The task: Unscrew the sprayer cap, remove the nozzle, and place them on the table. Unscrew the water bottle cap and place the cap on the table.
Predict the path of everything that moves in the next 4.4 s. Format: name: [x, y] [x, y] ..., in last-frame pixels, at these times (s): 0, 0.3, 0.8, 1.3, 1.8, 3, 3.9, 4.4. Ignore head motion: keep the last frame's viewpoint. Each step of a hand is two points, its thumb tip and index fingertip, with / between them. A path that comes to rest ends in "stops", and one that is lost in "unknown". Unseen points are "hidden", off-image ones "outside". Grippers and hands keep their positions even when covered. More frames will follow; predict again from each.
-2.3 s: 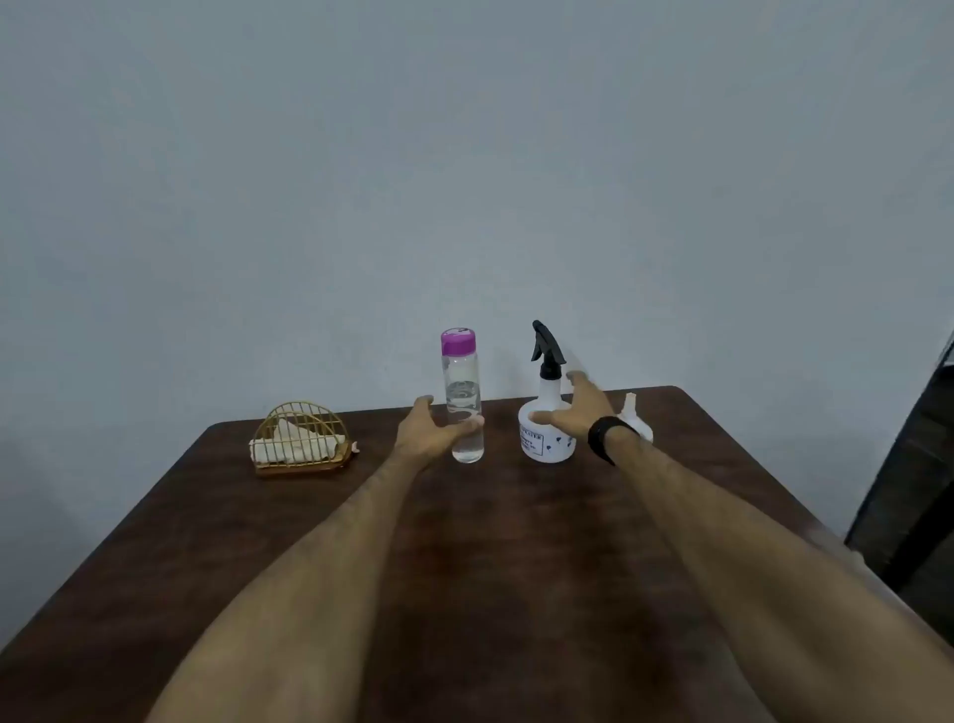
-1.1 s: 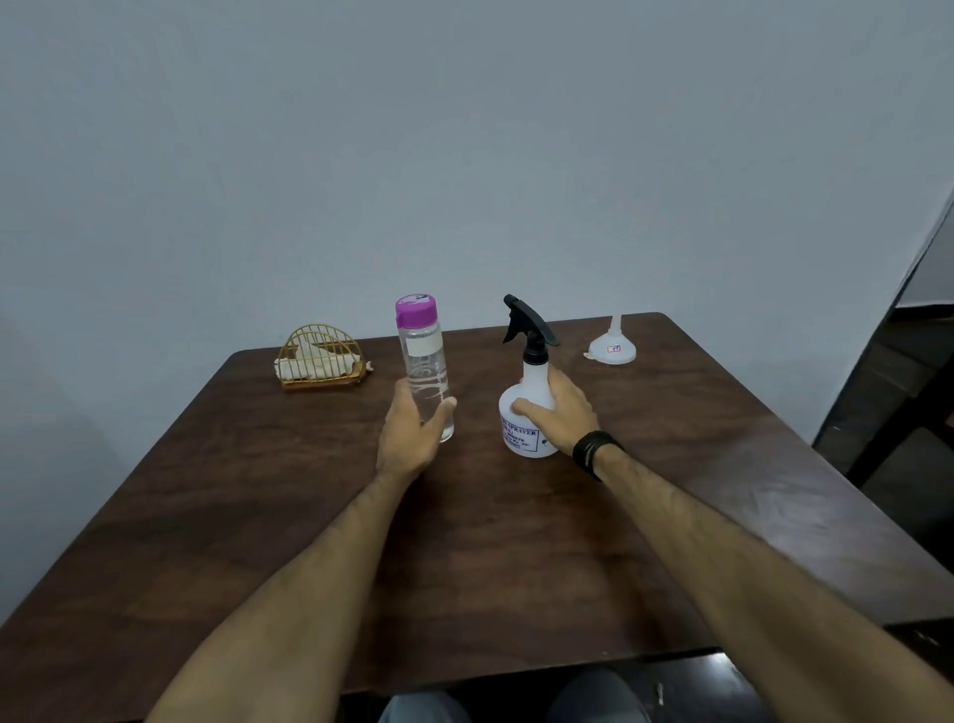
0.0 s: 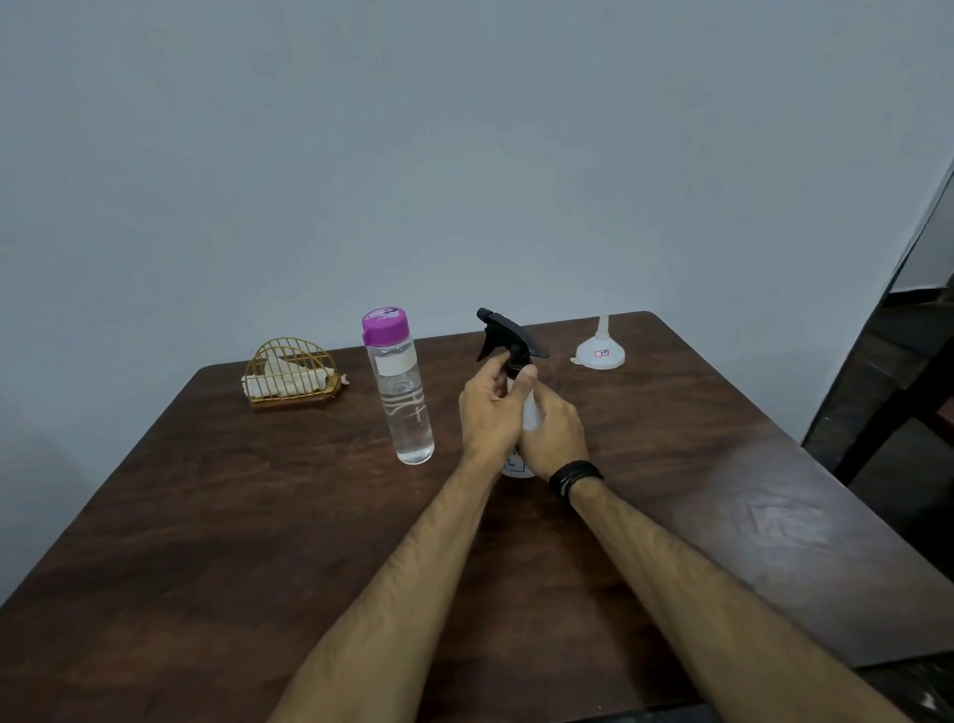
purple bottle cap: [385, 326] [385, 326] [385, 326] [385, 326] [385, 326] [385, 326] [392, 325] [405, 333]
black sprayer nozzle with tube: [510, 338] [506, 341] [508, 336] [507, 338] [499, 275] [329, 446] [312, 463] [312, 463]
left hand: [533, 368]/[523, 353] [540, 362]/[493, 368] [538, 374]/[489, 345] [530, 374]/[513, 352] [534, 299]/[507, 286] [369, 445]/[326, 449] [413, 327]/[398, 294] [427, 343]/[407, 305]
right hand: [509, 400]/[508, 389] [504, 406]/[513, 394] [495, 407]/[517, 400] [497, 410]/[515, 399] [497, 411]/[512, 403] [496, 411]/[513, 400] [388, 405]/[410, 351] [386, 398]/[413, 365]

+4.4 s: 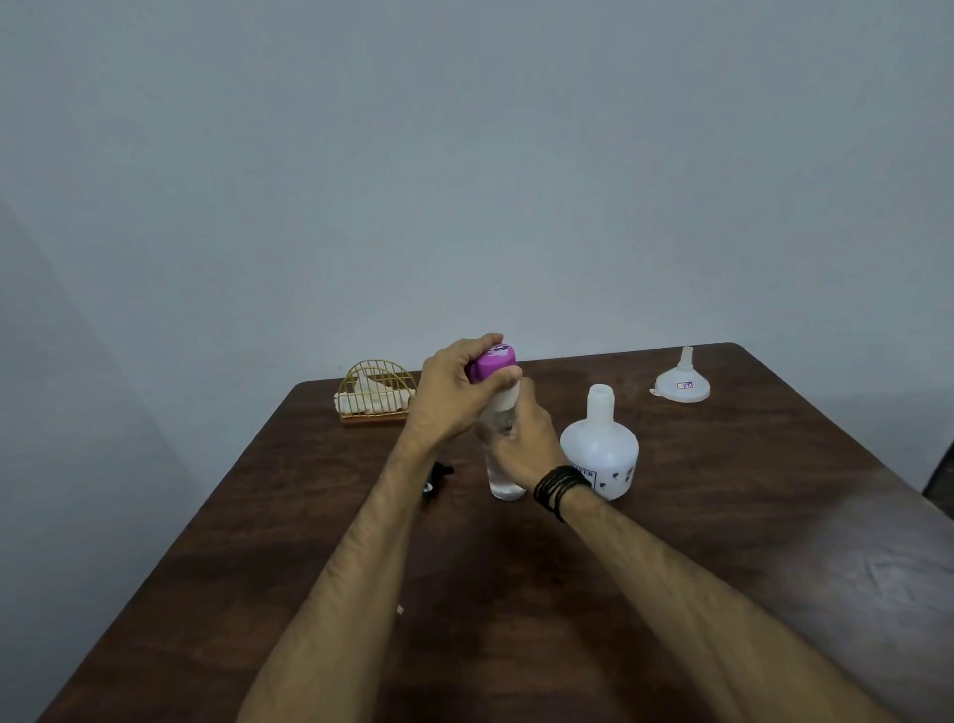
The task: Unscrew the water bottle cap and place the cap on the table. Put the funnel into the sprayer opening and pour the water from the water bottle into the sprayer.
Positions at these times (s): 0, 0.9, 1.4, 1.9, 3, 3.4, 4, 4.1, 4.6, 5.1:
purple bottle cap: [495, 361] [493, 361] [495, 358] [495, 356] [385, 507] [385, 510] stops
white plastic funnel: [681, 382] [681, 382] [681, 382] [681, 382] [681, 382] [681, 382] [681, 382] [681, 382] [681, 382] [674, 400]
left hand: [517, 371]/[497, 334] [510, 376]/[466, 326] [508, 369]/[473, 327] [512, 368]/[482, 329] [426, 493]/[378, 494] [460, 439]/[404, 419] [520, 393]/[457, 382] [562, 413]/[512, 398] [739, 492]/[691, 446] [739, 490]/[691, 443]
right hand: [474, 422]/[498, 391] [473, 423]/[505, 398] [472, 422]/[506, 396] [471, 424]/[504, 395] [472, 426]/[508, 399] [471, 426]/[508, 400] [564, 413]/[577, 367] [609, 397]/[618, 366] [689, 404]/[715, 368] [673, 380]/[683, 373]

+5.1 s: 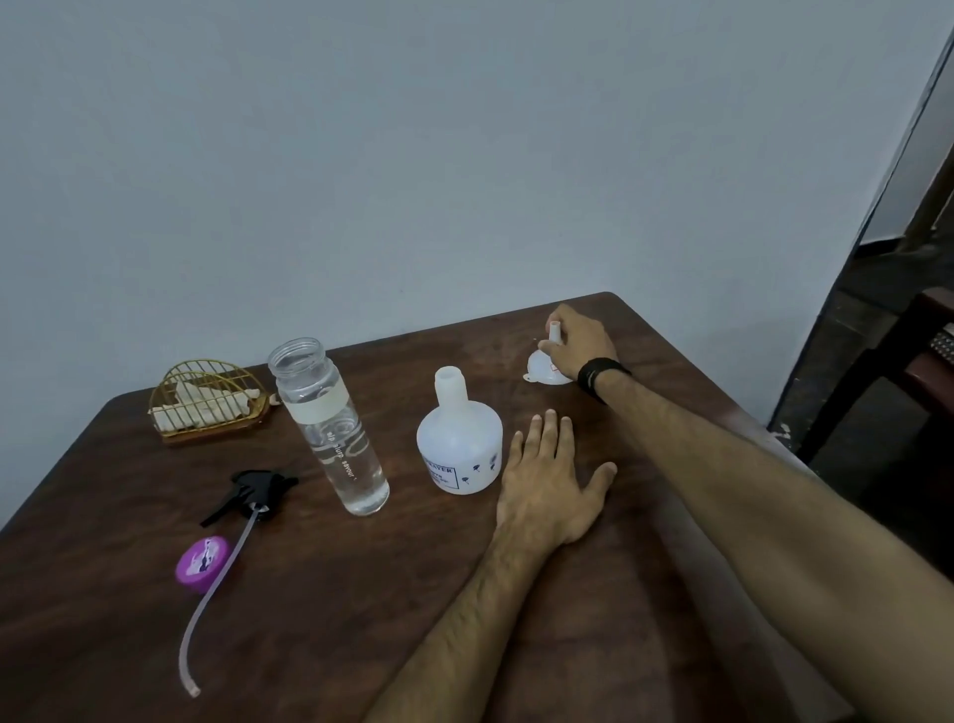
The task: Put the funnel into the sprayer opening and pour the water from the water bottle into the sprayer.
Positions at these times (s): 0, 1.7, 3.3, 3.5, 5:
clear water bottle: [332, 431] [332, 431] [332, 431] [318, 427] [504, 364]
white spray bottle: [459, 440] [464, 432] [443, 455] [443, 455] [404, 490]
white plastic funnel: [547, 364] [442, 325] [419, 352] [419, 352] [370, 381]
left hand: [607, 459]/[563, 411] [480, 417]/[453, 393] unknown
right hand: [545, 342]/[553, 334] [447, 366]/[448, 348] [288, 460]/[336, 363] [278, 455]/[328, 380] [457, 377]/[469, 311]

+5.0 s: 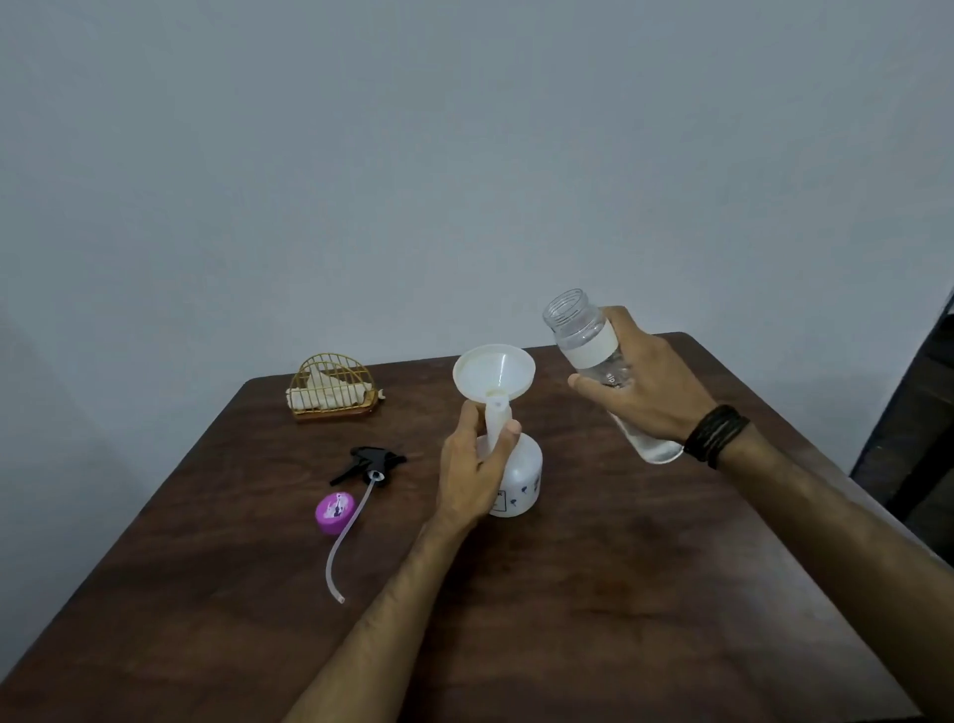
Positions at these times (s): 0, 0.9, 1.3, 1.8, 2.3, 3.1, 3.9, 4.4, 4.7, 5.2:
clear water bottle: [608, 371] [579, 345] [580, 343] [581, 340] [582, 337] [586, 326] [590, 319] [596, 312] stops
left hand: [514, 419]/[503, 396] [497, 405]/[494, 388] stops
right hand: [569, 378]/[583, 327] [564, 367]/[544, 313] [563, 361]/[541, 313] [564, 355]/[541, 311] [564, 352]/[541, 307] [575, 340]/[545, 300] [580, 336]/[547, 292] [586, 329]/[550, 290] [588, 327]/[550, 289] [580, 324]/[545, 288]

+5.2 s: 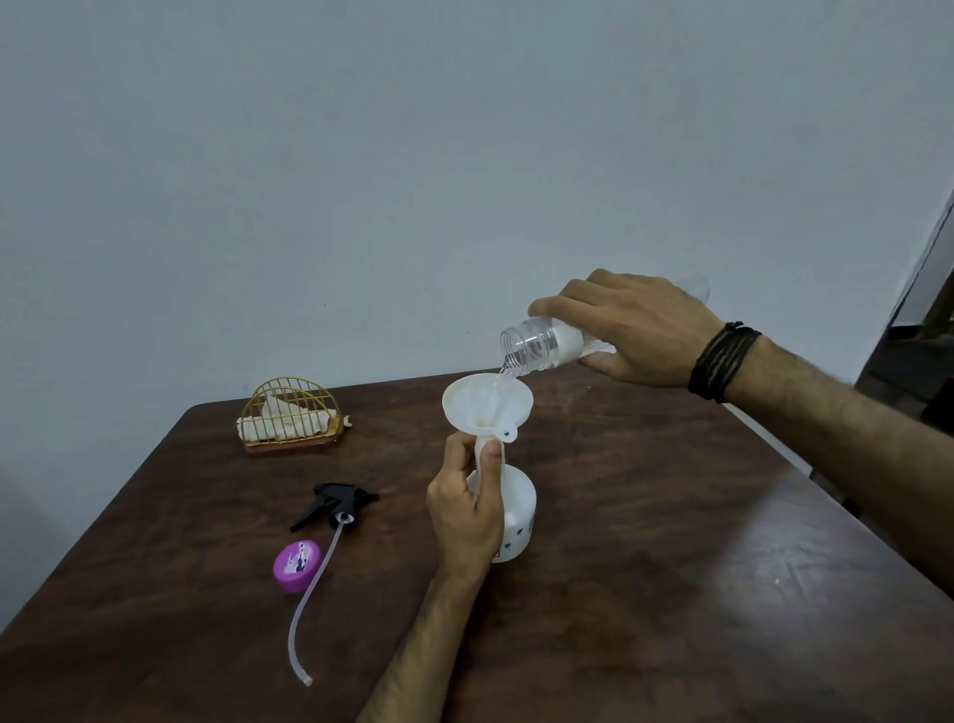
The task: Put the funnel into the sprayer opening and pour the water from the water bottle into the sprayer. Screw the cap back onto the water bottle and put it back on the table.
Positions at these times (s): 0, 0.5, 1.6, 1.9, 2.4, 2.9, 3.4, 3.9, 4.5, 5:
clear water bottle: [587, 331] [591, 325] [594, 295] [586, 285] [586, 318] [594, 405] [601, 448] [540, 459] [402, 467] [397, 467]
purple bottle cap: [297, 565] [297, 565] [297, 565] [297, 565] [297, 565] [297, 565] [297, 565] [297, 565] [289, 568] [280, 585]
white spray bottle: [510, 505] [511, 507] [511, 509] [511, 509] [514, 508] [527, 490] [545, 452] [513, 455] stops
white plastic funnel: [487, 407] [487, 408] [487, 407] [487, 407] [486, 406] [495, 390] [518, 359] [525, 354] stops
left hand: [487, 441]/[491, 438] [489, 441]/[491, 437] [488, 440]/[493, 441] [488, 441]/[493, 443] [488, 441]/[491, 442] [498, 424]/[494, 415] [524, 393]/[516, 391] [459, 418]/[449, 404] [315, 543]/[315, 527] [314, 564]/[317, 543]
right hand: [574, 349]/[538, 309] [574, 343]/[537, 306] [571, 318]/[525, 303] [574, 300]/[517, 309] [574, 345]/[523, 322] [556, 404]/[578, 353] [564, 453]/[596, 396] [504, 464]/[533, 405] [364, 477]/[400, 420] [358, 478]/[395, 418]

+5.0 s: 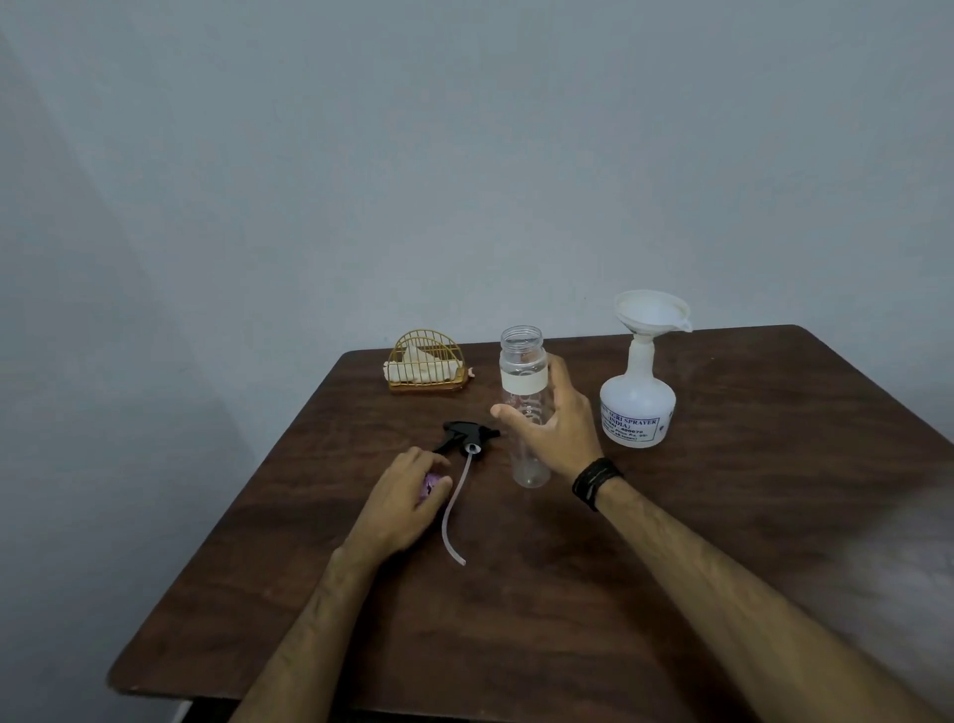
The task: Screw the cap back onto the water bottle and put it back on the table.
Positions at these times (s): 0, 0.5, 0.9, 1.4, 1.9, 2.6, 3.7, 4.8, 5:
clear water bottle: [526, 404] [526, 405] [525, 406] [526, 410] [526, 411] [529, 411] [531, 411] [512, 339] [512, 328]
purple bottle cap: [429, 486] [430, 467] [484, 329] [523, 336] [525, 339] [527, 339] [525, 339] [506, 285] [508, 275]
left hand: [450, 479]/[452, 464] [444, 476]/[439, 447] [493, 333]/[489, 305] [546, 354]/[528, 321] [549, 356]/[545, 325] [513, 336]/[497, 310] [528, 348]/[493, 314] [535, 365]/[503, 345] [534, 357]/[506, 341]
right hand: [494, 409]/[526, 362] [493, 408]/[528, 363] [492, 411]/[528, 362] [493, 413]/[529, 363] [493, 414]/[529, 365] [495, 418]/[528, 374] [497, 419]/[528, 379] [509, 446]/[539, 406] [508, 445]/[537, 403]

